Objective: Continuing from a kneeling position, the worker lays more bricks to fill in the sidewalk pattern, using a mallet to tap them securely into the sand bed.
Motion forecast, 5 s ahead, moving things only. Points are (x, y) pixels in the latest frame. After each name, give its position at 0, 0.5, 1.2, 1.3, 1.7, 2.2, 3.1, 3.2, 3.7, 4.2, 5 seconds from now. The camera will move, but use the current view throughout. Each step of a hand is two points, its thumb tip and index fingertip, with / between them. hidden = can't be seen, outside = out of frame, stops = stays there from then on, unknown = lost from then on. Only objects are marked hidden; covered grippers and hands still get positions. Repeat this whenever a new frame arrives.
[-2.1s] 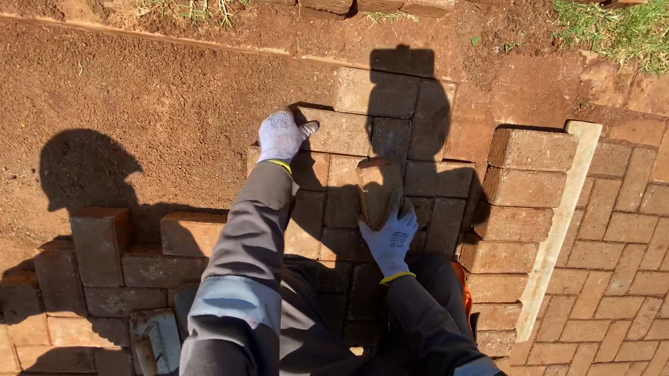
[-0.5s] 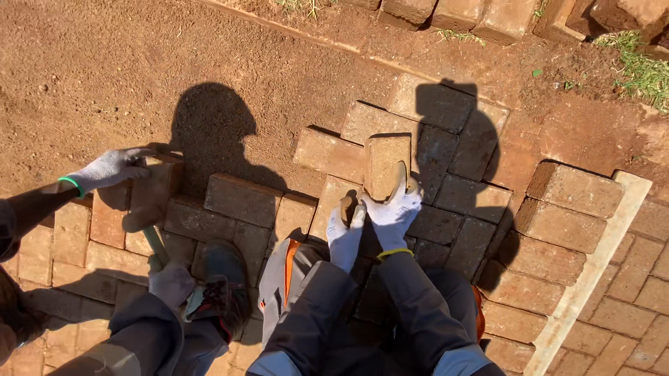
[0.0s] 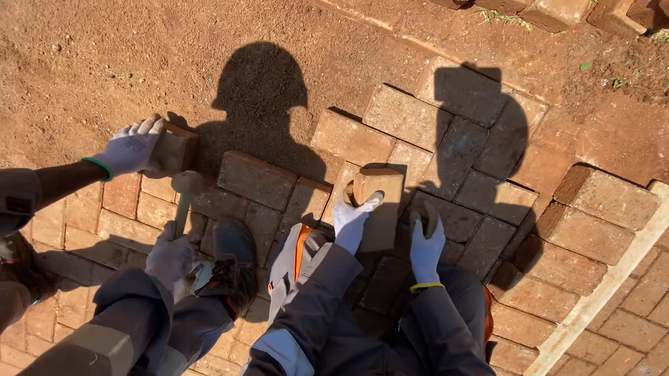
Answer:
tan paving brick: (377, 207) (299, 166) (305, 163) (305, 164) (305, 164) (271, 156) (282, 166) (297, 177) (379, 217) (376, 210) (292, 163)
left hand: (374, 200)/(378, 190) (276, 174)/(271, 177) (298, 163)/(279, 163) (296, 165)/(276, 166) (297, 165)/(274, 170) (261, 154)/(233, 156) (278, 170)/(245, 164) (289, 177)/(258, 167) (381, 221)/(362, 196) (384, 213)/(360, 187) (279, 158)/(260, 161)

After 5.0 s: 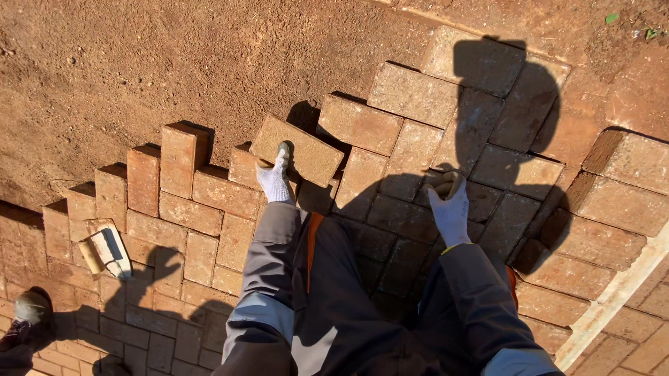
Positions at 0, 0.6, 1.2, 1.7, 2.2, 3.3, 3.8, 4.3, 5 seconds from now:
tan paving brick: (298, 151) (296, 148) (302, 149) (315, 154) (313, 150) (311, 155) (307, 150) stops
left hand: (284, 148)/(266, 152) (293, 159)/(282, 161) (288, 134)/(274, 126) (292, 149)/(275, 133) (300, 144)/(274, 138) (279, 123)/(277, 134) (279, 148)/(275, 135) (278, 150)/(276, 136) (283, 151)/(278, 138)
right hand: (427, 192)/(443, 183) (310, 185)/(318, 134) (315, 188)/(316, 145) (340, 186)/(342, 174) (411, 195)/(407, 196) (444, 220)/(461, 205) (243, 96)/(250, 100) (250, 94)/(271, 110) (267, 98)/(285, 112)

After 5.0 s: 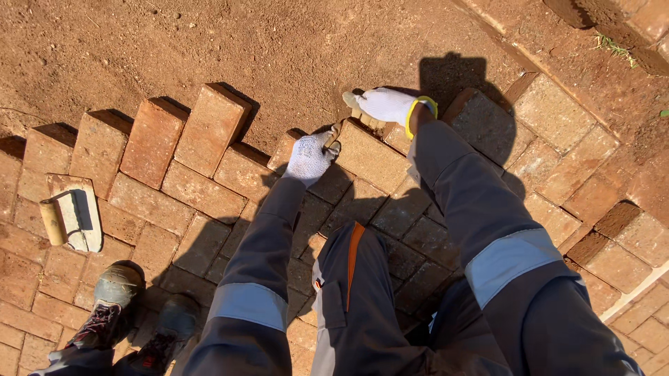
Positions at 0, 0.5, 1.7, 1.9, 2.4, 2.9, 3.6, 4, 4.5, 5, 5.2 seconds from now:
reddish-brown paving brick: hidden hidden hidden hidden hidden (548, 65) (424, 183) (434, 202) (437, 159) stops
left hand: (340, 152)/(335, 136) (339, 151)/(335, 143) (366, 167)/(335, 129) (378, 166)/(345, 140) (354, 168)/(340, 135) (371, 167)/(336, 128) (372, 127)/(368, 101) (416, 148)/(424, 114) (419, 125)/(419, 109) (424, 136)/(403, 116) (428, 168)/(415, 149)
right hand: (350, 94)/(358, 112) (353, 106)/(355, 111) (609, 231)/(667, 206) (604, 227)/(656, 211) (559, 77)/(592, 60) (502, 126)/(573, 85) (396, 228)/(440, 199) (412, 245)/(452, 220) (412, 198)/(453, 174) (410, 197)/(447, 178) (411, 196)/(448, 178)

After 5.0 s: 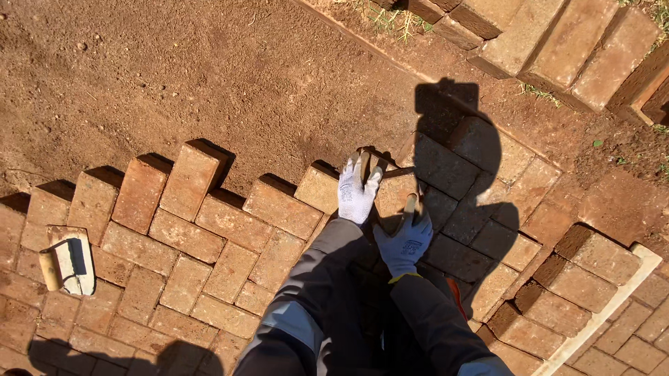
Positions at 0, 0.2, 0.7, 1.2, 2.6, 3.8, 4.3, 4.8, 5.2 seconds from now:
reddish-brown paving brick: (396, 196) (398, 197) (395, 219) (381, 201) (413, 112) (405, 111) (411, 117) (408, 127) (408, 122)
left hand: (378, 177)/(361, 159) (382, 206)/(371, 189) (390, 225)/(377, 200) (374, 191)/(358, 170) (405, 100)/(387, 101) (410, 147)/(379, 111) (414, 127)/(381, 106) (350, 168)/(330, 152) (380, 151)/(368, 139)
right hand: (376, 230)/(407, 211) (377, 229)/(409, 211) (375, 245)/(411, 226) (394, 234)/(409, 220) (401, 233)/(408, 217) (402, 232)/(407, 218) (399, 231)/(404, 218) (420, 222)/(422, 207) (420, 144)/(436, 122)

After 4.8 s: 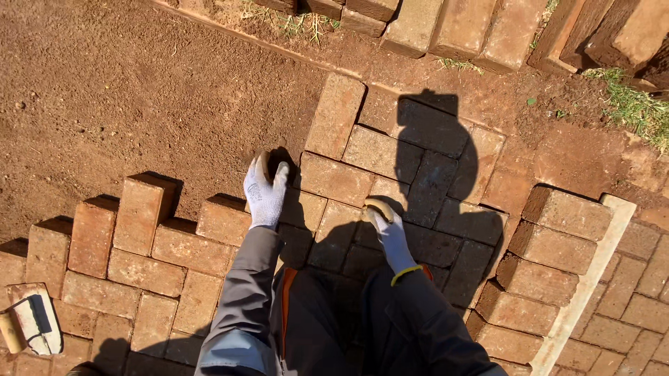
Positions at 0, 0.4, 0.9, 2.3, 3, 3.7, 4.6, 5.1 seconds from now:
reddish-brown paving brick: (515, 31) (515, 31) (515, 31) (515, 31) (515, 31) (518, 7) (512, 80) (463, 134)
left hand: (286, 165)/(265, 154) (316, 145)/(305, 136) (318, 148)/(306, 141) (265, 139)/(245, 134) (264, 146)/(246, 140) (259, 125)/(261, 138) (293, 146)/(295, 153) (291, 187)/(252, 180)
right hand: (368, 207)/(370, 193) (350, 129)/(364, 106) (349, 139)/(356, 114) (581, 196)/(624, 205) (492, 39)/(553, 17) (478, 56)/(535, 27) (464, 96)/(517, 85) (437, 162)/(478, 148)

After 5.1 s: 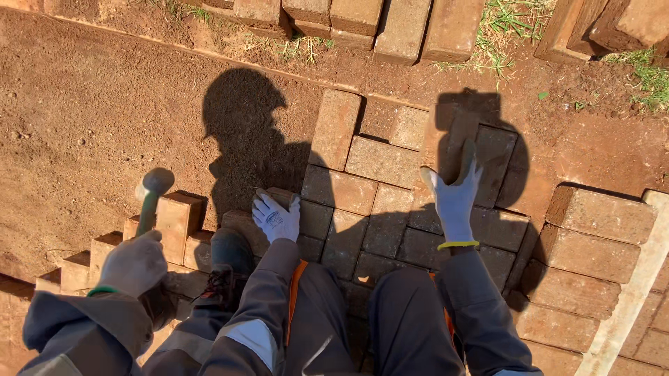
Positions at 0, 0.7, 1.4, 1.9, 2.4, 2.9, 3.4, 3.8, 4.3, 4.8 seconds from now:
reddish-brown paving brick: (450, 144) (314, 129) (370, 176) (297, 216) (228, 164) (182, 172) (190, 187) (190, 200) (186, 200) (163, 200)
left hand: (297, 204)/(262, 200) (291, 174)/(283, 169) (305, 177)/(299, 170) (322, 212)/(315, 208) (212, 154)/(208, 168) (169, 174)/(170, 168) (211, 176)/(205, 159) (209, 184)/(211, 172) (183, 225)/(157, 207) (177, 221)/(152, 210)
right hand: (430, 173)/(473, 156) (324, 169)/(348, 134) (371, 219)/(407, 191) (305, 237)/(334, 212) (334, 251)/(342, 230) (349, 248)/(353, 232) (348, 241)/(353, 227) (208, 201)/(212, 165) (229, 184)/(213, 161) (204, 174)/(199, 155)

